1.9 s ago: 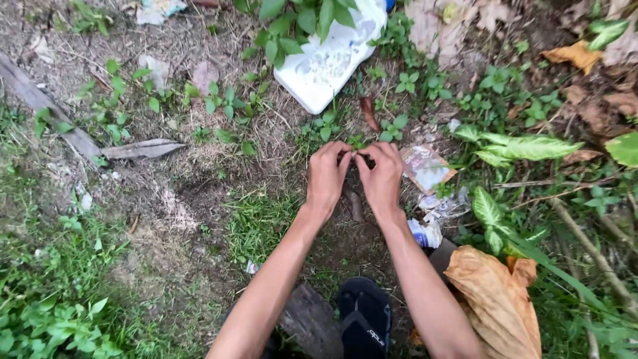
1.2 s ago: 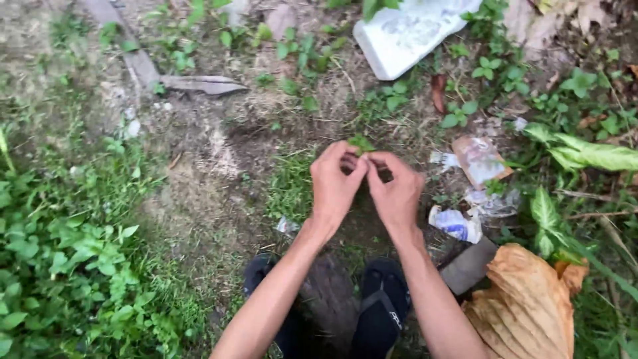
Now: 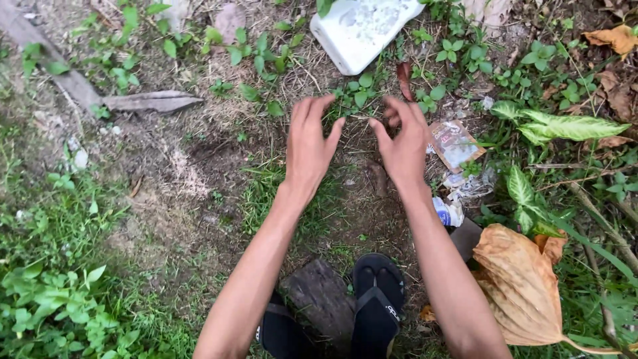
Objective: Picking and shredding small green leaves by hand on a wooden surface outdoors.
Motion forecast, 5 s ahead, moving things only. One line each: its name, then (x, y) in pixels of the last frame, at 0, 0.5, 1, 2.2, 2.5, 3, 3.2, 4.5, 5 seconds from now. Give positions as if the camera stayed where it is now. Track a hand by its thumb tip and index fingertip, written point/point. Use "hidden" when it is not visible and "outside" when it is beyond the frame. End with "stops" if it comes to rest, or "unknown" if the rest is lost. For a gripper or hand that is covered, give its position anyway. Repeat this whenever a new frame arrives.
dark green oval-leaved weed: (360, 91) (375, 102) (371, 103) (276, 172) hidden hidden hidden hidden hidden
tiny green weed sprig: hidden hidden hidden (329, 109) (329, 109) (329, 109) (365, 100) (290, 180) (287, 184)
left hand: (339, 119)/(328, 98) (370, 108)/(375, 92) (363, 111)/(365, 105) (276, 185)/(268, 183) (292, 162)/(265, 164) (363, 111)/(361, 88) (357, 114)/(360, 89) (280, 185)/(279, 176) (279, 186)/(279, 181)
right hand: (375, 121)/(383, 103) (383, 105)/(383, 90) (378, 116)/(380, 108) (287, 185)/(286, 178) (312, 169)/(312, 163) (368, 119)/(376, 83) (368, 115)/(373, 85) (297, 184)/(297, 175) (295, 189)/(294, 181)

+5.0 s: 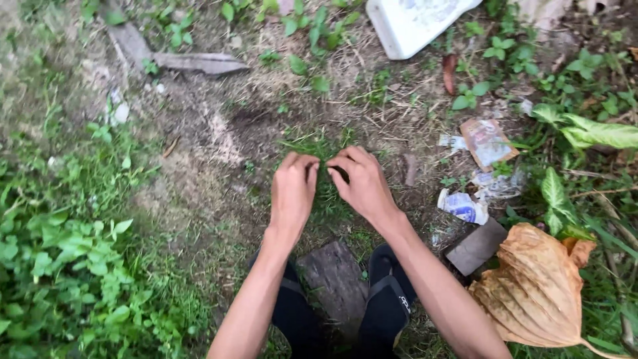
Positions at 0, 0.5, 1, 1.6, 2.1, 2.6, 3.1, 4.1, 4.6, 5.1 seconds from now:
thin grass tuft: (377, 94) (377, 94) (395, 91) (381, 115) (324, 149) (321, 161) hidden hidden hidden hidden
green weed with leaf rosette: (470, 95) (470, 95) (470, 95) (470, 95) (470, 95) (470, 95) (470, 95) (522, 88) (502, 98) (339, 135)
left hand: (316, 165)/(317, 161) (379, 107)/(378, 81) (385, 92)/(387, 83) (375, 117)/(376, 113) (319, 153)/(320, 142) (316, 165)/(315, 159) (370, 152)/(368, 140) (495, 97)/(498, 90) (476, 112)/(476, 104) (335, 147)/(330, 136)
right hand: (332, 170)/(332, 162) (387, 106)/(390, 79) (398, 99)/(400, 81) (387, 116)/(387, 111) (332, 157)/(330, 146) (327, 168)/(328, 161) (390, 154)/(396, 145) (501, 105)/(509, 98) (482, 115)/(487, 111) (344, 151)/(347, 135)

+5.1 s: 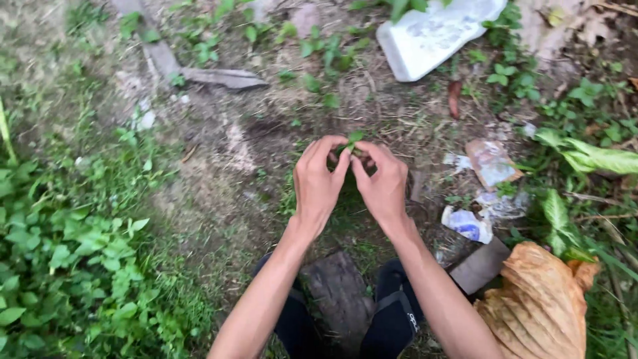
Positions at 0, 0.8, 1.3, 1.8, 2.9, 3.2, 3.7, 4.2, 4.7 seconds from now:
green weed with leaf rosette: (353, 142) (309, 166) (309, 166) (309, 166) hidden hidden hidden hidden hidden
tiny green seedling: (295, 123) (295, 123) (305, 119) (310, 119) (335, 166) hidden hidden hidden hidden
weed with two broad leaves: (322, 93) (322, 93) (322, 93) (322, 93) (322, 93) (322, 93) (342, 80) (342, 111) (318, 159)
left hand: (348, 153)/(344, 142) (308, 148)/(305, 146) (290, 127)/(286, 111) (292, 122)/(289, 115) (324, 169)/(323, 165) (324, 109)/(319, 99) (337, 80)/(332, 73) (333, 115)/(330, 108) (316, 174)/(313, 168)
right hand: (355, 158)/(359, 143) (348, 155)/(346, 153) (302, 124)/(300, 106) (305, 121)/(304, 114) (335, 171)/(338, 167) (346, 105)/(345, 94) (346, 75)/(346, 65) (346, 116)/(347, 112) (327, 174)/(328, 166)

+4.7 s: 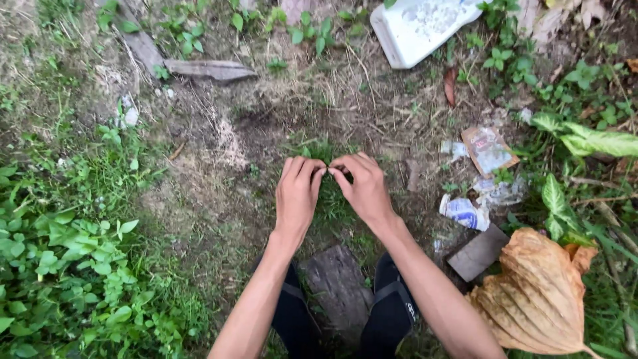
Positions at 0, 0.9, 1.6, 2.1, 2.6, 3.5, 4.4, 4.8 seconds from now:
weed with two broad leaves: (324, 157) (344, 161) (344, 161) (344, 161) (344, 161) (344, 161) (344, 161) hidden
tiny grass shoot: hidden (435, 108) (445, 103) (420, 126) (343, 163) hidden hidden hidden
tiny green sprout: hidden hidden hidden hidden (419, 86) (419, 86) (426, 93) (382, 139)
left hand: (322, 172)/(319, 166) (406, 136)/(406, 123) (434, 104)/(434, 97) (414, 129)/(412, 124) (337, 167)/(334, 163) (425, 101)/(426, 83) (432, 86)/(435, 79) (390, 136)/(391, 129)
right hand: (333, 171)/(334, 164) (421, 145)/(424, 136) (444, 108)/(449, 99) (419, 131)/(423, 125) (349, 169)/(348, 162) (438, 108)/(445, 94) (440, 91)/(447, 83) (397, 138)/(400, 132)

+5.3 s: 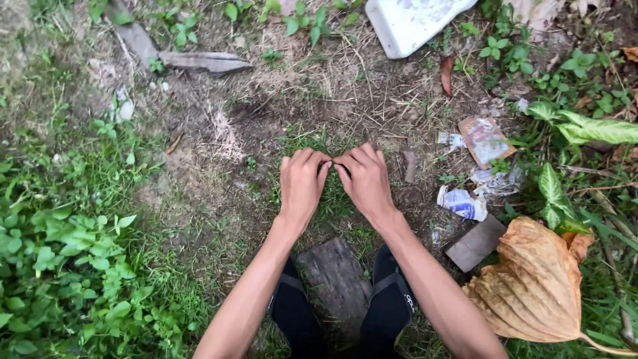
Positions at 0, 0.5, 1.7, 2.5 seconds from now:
pile of grass and weeds: (331, 189) (331, 189) (314, 185) (310, 181)
left hand: (327, 164)/(324, 161) (327, 224)/(300, 147) (303, 209)/(302, 163) (305, 208)/(298, 155)
right hand: (337, 168)/(338, 161) (321, 222)/(319, 144) (341, 196)/(318, 164) (337, 188)/(310, 153)

